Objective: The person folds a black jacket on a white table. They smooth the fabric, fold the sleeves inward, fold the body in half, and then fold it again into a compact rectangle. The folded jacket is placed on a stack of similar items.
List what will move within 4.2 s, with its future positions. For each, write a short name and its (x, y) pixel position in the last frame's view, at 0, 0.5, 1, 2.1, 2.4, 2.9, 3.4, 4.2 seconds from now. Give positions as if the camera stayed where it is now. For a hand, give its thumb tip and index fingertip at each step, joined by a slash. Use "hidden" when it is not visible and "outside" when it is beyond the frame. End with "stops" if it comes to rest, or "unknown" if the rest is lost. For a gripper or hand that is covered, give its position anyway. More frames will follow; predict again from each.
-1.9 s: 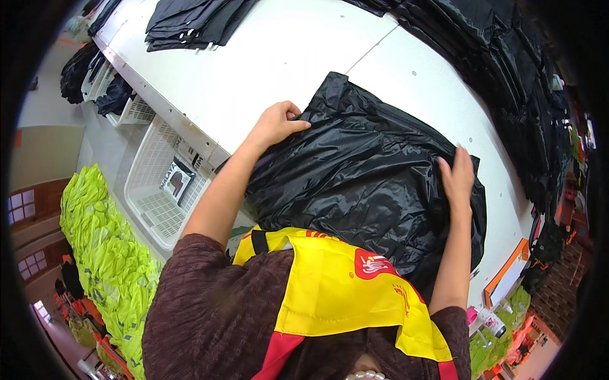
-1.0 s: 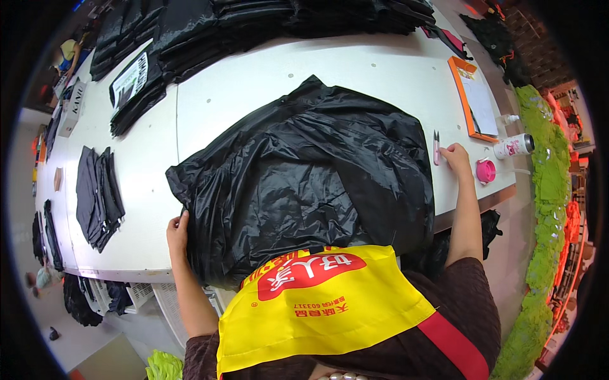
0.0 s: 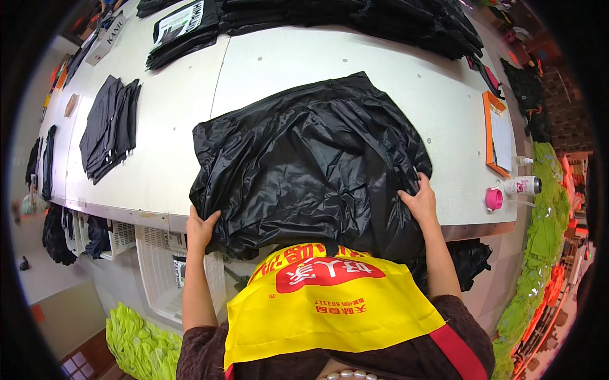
black jacket: (309, 166) (275, 233) (299, 126) (246, 167) (254, 163) (255, 162) (250, 172) (256, 174)
pink thread snips: (469, 131) (491, 91) (512, 38) (194, 222) (215, 228) (222, 198) (279, 172) (280, 196)
left hand: (216, 214)/(200, 205) (110, 252)/(111, 234) (149, 51)/(144, 46) (221, 208)/(236, 195) (226, 204)/(245, 195) (233, 207)/(250, 201) (253, 193)/(254, 211) (244, 219)/(250, 215)
right hand: (402, 192)/(421, 174) (490, 244)/(498, 198) (498, 44)/(506, 50) (234, 201)/(236, 198) (246, 205)/(249, 193) (251, 176)/(259, 183) (295, 163)/(291, 141) (301, 185)/(299, 170)

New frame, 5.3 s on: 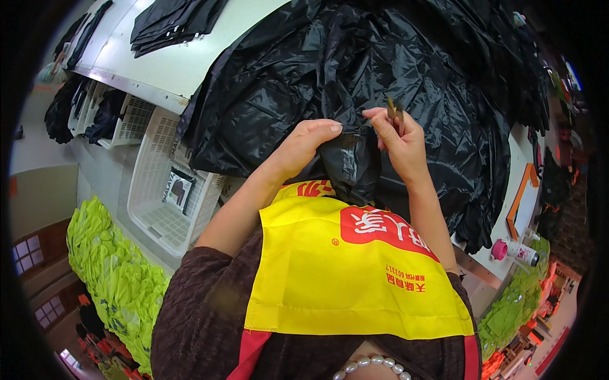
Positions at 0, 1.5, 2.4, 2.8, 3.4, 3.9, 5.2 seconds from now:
black jacket: (362, 104) (314, 99) (267, 99) (275, 91) (282, 86) (287, 84) (300, 85)
pink thread snips: (395, 116) hidden (339, 143) (258, 152) (241, 94) (233, 102) (240, 111)
left hand: (336, 128)/(346, 137) (268, 155)/(262, 151) (180, 139)/(176, 132) (186, 137)/(181, 131) (205, 148)/(200, 141) (224, 149)/(222, 140) (229, 118)/(231, 117)
right hand: (371, 122)/(369, 119) (379, 146)/(378, 145) (315, 156)/(322, 139) (256, 192)/(245, 160) (222, 108)/(241, 110) (234, 103)/(240, 102) (246, 110)/(254, 100)

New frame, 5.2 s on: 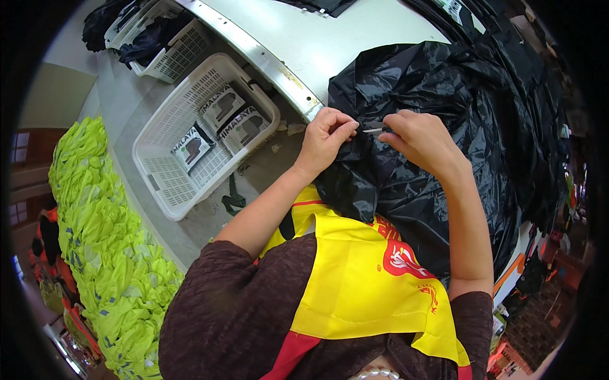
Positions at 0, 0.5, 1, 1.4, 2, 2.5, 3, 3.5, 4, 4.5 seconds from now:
black jacket: (438, 142) (439, 143) (446, 172) (439, 184) (498, 219) (481, 184) (487, 186) (486, 195) (489, 200) (487, 194)
pink thread snips: (376, 130) (368, 125) (439, 183) (478, 226) (511, 272) (494, 244) (502, 249) (500, 254) (497, 260) (500, 253)
left hand: (353, 126)/(353, 125) (344, 127)/(344, 125) (309, 146)/(326, 137) (285, 66)/(270, 47) (478, 273)/(505, 249) (458, 203)/(466, 213) (466, 237)/(480, 223) (477, 233)/(476, 232) (479, 236)/(478, 241) (476, 225)/(474, 228)
right hand: (385, 134)/(395, 129) (374, 132)/(386, 130) (464, 224)/(464, 219) (477, 306)/(476, 304) (501, 264)/(498, 258) (479, 234)/(479, 228) (485, 240)/(481, 237) (486, 242)/(480, 240) (483, 245)/(486, 244) (485, 245)/(484, 238)

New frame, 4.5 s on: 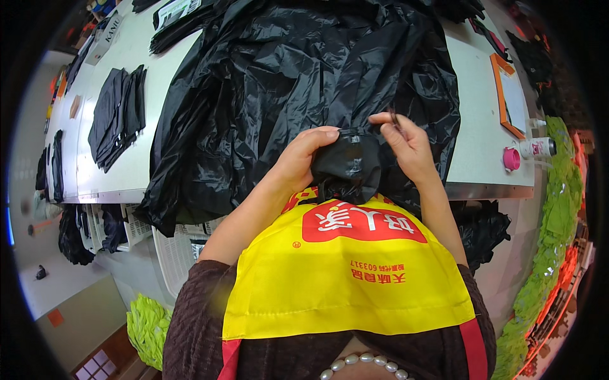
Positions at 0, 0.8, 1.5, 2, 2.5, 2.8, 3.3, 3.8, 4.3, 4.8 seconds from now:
black jacket: (304, 100) (357, 97) (363, 86) (278, 108) (263, 120) (240, 179) (219, 261) (205, 261) (268, 73) (283, 70)
pink thread snips: (396, 122) (415, 140) (426, 151) (491, 143) stops
left hand: (331, 136)/(343, 135) (365, 150)/(368, 132) (257, 182)/(268, 177) (159, 165)/(149, 158) (294, 115)/(286, 82) (262, 240)/(262, 219) (156, 335)/(154, 327) (29, 222)/(28, 228) (202, 123)/(179, 110) (228, 145)/(206, 135)
right hand: (378, 132)/(374, 124) (372, 97)/(379, 96) (413, 159)/(422, 148) (456, 125)/(466, 115) (311, 281)/(291, 279) (293, 180)/(281, 169) (269, 185)/(293, 184) (494, 88)/(466, 75) (373, 77)/(379, 58) (442, 77)/(460, 80)

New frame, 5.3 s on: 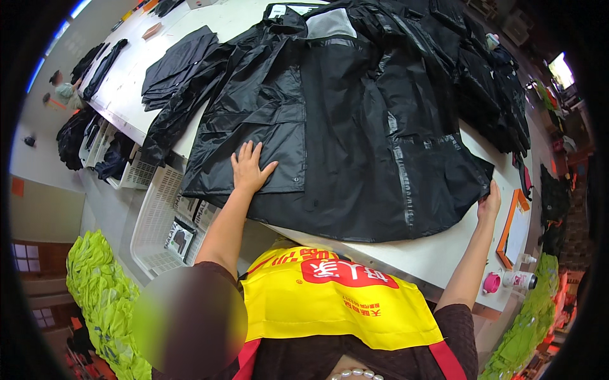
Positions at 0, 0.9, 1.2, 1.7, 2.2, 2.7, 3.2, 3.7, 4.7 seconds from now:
black jacket: (328, 133) (331, 127) (339, 130) (333, 129) (325, 128) (319, 132) (319, 134) (315, 143) (331, 157)
left hand: (276, 163)/(260, 143) (421, 161)/(416, 166) (428, 158)/(422, 167) (416, 162)/(415, 170) (407, 159)/(406, 167) (399, 150)/(398, 158) (386, 203)/(380, 211) (383, 188)/(369, 191) (383, 228)/(382, 231)
right hand: (493, 181)/(489, 178) (440, 199)/(436, 191) (426, 210)/(419, 205) (436, 225)/(441, 226) (410, 197)/(416, 190) (400, 211)/(403, 204) (381, 221)/(383, 214) (357, 226)/(356, 225) (408, 235)/(397, 240)

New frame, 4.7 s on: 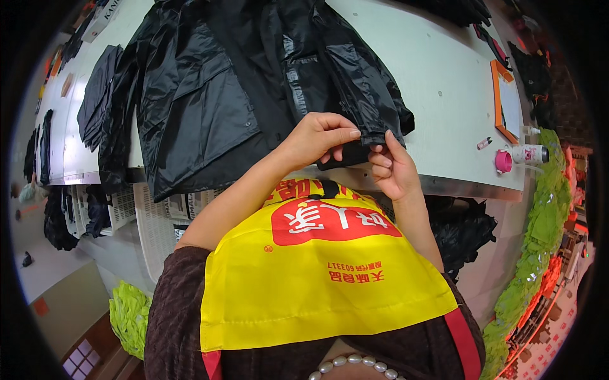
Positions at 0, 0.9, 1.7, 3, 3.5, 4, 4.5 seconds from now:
black jacket: (262, 85) (266, 83) (281, 67) (253, 92) (251, 93) (250, 92) (263, 92)
pink thread snips: (484, 143) (484, 143) (484, 143) (364, 120) (358, 124) (357, 112) (391, 125)
left hand: (355, 134)/(357, 139) (365, 147)/(368, 141) (344, 140)/(345, 136) (322, 120)/(326, 124) (325, 120)/(329, 124) (326, 120)/(330, 124) (264, 143)/(270, 150)
right hand: (390, 132)/(379, 142) (383, 147)/(387, 144) (445, 116)/(450, 114) (375, 129)/(379, 122) (367, 132)/(378, 125) (359, 123)/(371, 115) (383, 130)/(385, 124)

